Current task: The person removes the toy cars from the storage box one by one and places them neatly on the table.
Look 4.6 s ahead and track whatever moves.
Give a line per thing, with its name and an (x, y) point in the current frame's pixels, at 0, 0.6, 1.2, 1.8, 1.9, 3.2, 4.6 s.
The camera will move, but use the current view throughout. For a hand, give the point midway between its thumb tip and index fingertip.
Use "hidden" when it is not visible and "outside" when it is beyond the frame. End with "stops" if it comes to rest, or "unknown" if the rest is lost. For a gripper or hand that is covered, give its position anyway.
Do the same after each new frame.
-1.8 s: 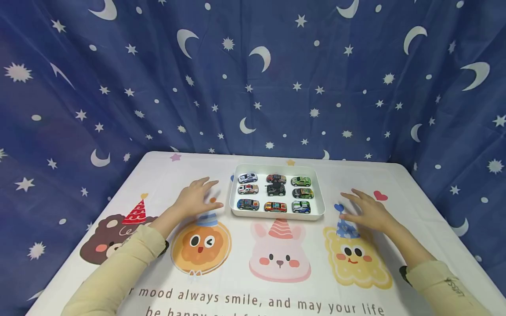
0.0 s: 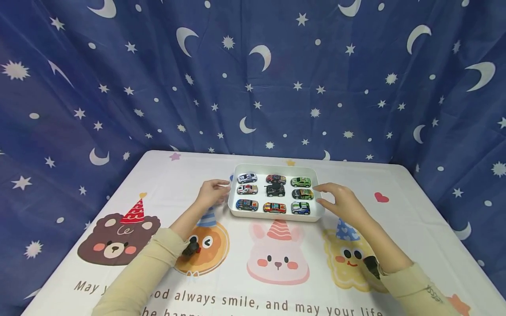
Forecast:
white and blue toy car: (247, 178) (247, 178) (247, 178) (247, 178) (247, 178) (246, 178) (256, 171)
right hand: (316, 195) (285, 187) (269, 184) (254, 178) (253, 179) (246, 181) (254, 172)

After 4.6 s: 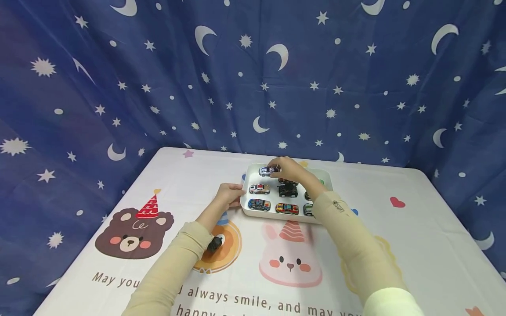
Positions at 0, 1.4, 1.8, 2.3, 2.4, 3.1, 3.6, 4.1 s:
white and blue toy car: (269, 171) (309, 174) (325, 174) (341, 179) (344, 180) (345, 188) stops
right hand: (267, 172) (309, 176) (324, 176) (340, 180) (343, 181) (344, 188) stops

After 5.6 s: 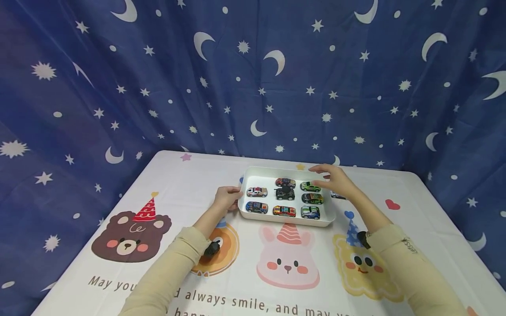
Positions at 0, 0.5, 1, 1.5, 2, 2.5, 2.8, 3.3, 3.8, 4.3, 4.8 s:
white and red toy car: (257, 192) (257, 192) (257, 192) (257, 192) (257, 192) (255, 192) (255, 192) (254, 188) (260, 185) (266, 187) (275, 190)
right hand: (310, 176) (286, 178) (269, 179) (260, 185) (256, 191) (256, 193) (256, 193) (255, 191) (261, 188) (265, 189) (275, 190)

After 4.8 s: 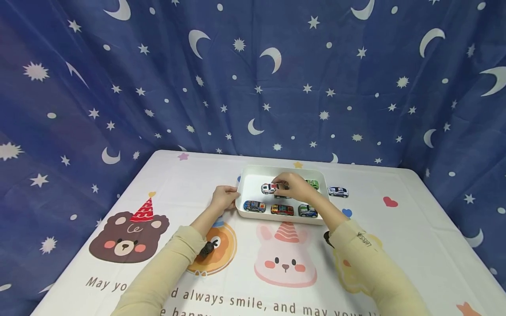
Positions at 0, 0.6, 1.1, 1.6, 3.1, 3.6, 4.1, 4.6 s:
white and red toy car: (272, 189) (291, 190) (307, 193) (327, 197) (342, 206) stops
right hand: (272, 189) (291, 191) (307, 193) (328, 198) (341, 206) stops

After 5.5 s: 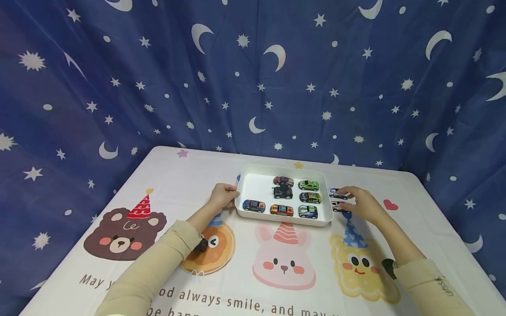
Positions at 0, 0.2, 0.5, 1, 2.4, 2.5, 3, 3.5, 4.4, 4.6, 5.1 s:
right hand: (336, 199) (330, 197) (320, 197) (300, 195) (255, 200) (255, 201) (253, 202) (254, 206) (254, 204) (254, 201) (255, 199)

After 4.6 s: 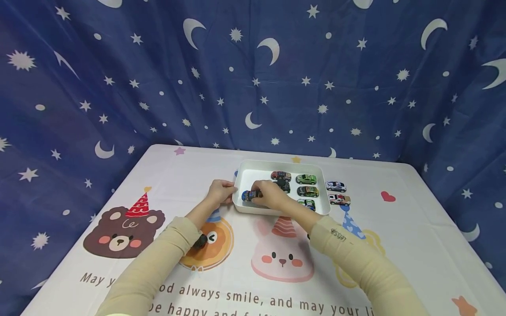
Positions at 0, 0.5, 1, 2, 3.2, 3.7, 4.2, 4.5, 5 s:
blue and orange toy car: (252, 195) (254, 193) (259, 193) (296, 207) (344, 211) (341, 213) stops
right hand: (251, 197) (252, 194) (259, 194) (296, 207) (342, 212) (338, 214) (339, 216) (340, 216) (339, 201)

